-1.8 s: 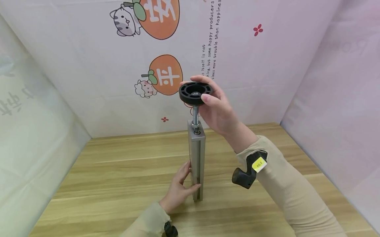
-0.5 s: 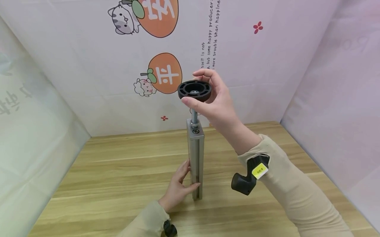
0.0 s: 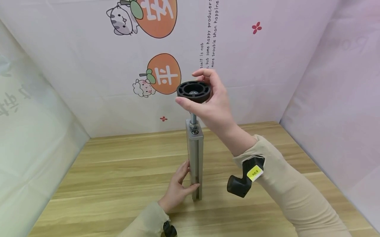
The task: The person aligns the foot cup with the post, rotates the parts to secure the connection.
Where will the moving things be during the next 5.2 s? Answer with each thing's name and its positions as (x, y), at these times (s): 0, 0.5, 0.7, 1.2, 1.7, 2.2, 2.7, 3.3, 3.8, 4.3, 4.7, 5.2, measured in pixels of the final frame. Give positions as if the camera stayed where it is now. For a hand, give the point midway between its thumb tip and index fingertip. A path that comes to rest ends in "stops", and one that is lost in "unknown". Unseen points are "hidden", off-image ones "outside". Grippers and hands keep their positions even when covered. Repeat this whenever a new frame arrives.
right hand: (189, 88) (187, 88) (190, 89) (195, 79) (199, 78) (200, 84) (199, 86) (197, 88) (194, 88) (191, 87) (191, 86) (195, 77)

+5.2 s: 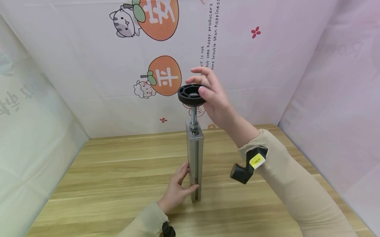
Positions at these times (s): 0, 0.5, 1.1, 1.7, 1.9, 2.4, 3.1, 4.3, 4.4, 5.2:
right hand: (196, 79) (198, 83) (201, 87) (201, 87) (199, 88) (195, 91) (192, 92) (202, 82) stops

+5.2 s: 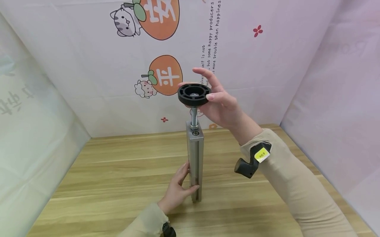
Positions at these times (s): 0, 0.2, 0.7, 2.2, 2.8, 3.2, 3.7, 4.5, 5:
right hand: (203, 83) (201, 84) (197, 89) (195, 93) (198, 82) (199, 86) (202, 86) (204, 87) (200, 91)

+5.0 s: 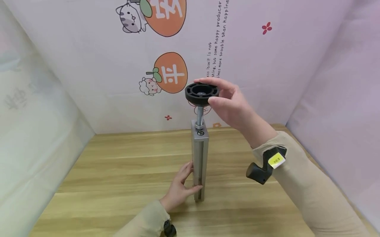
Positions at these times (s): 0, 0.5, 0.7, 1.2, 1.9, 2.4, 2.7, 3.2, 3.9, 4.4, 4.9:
right hand: (208, 90) (205, 93) (205, 93) (201, 94) (210, 81) (207, 84) (208, 86) (209, 88) (201, 90) (197, 90) (197, 87)

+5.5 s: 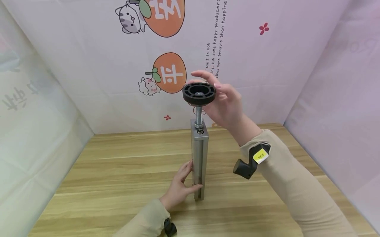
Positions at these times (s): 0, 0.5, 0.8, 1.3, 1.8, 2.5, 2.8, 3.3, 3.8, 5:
right hand: (205, 80) (206, 84) (208, 86) (207, 87) (206, 89) (200, 90) (199, 92) (197, 92) (204, 85) (205, 85)

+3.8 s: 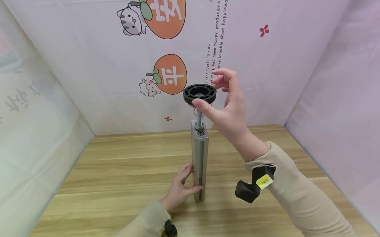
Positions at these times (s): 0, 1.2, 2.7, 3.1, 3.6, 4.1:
right hand: (204, 86) (206, 86) (197, 89) (194, 88) (198, 86) (208, 81)

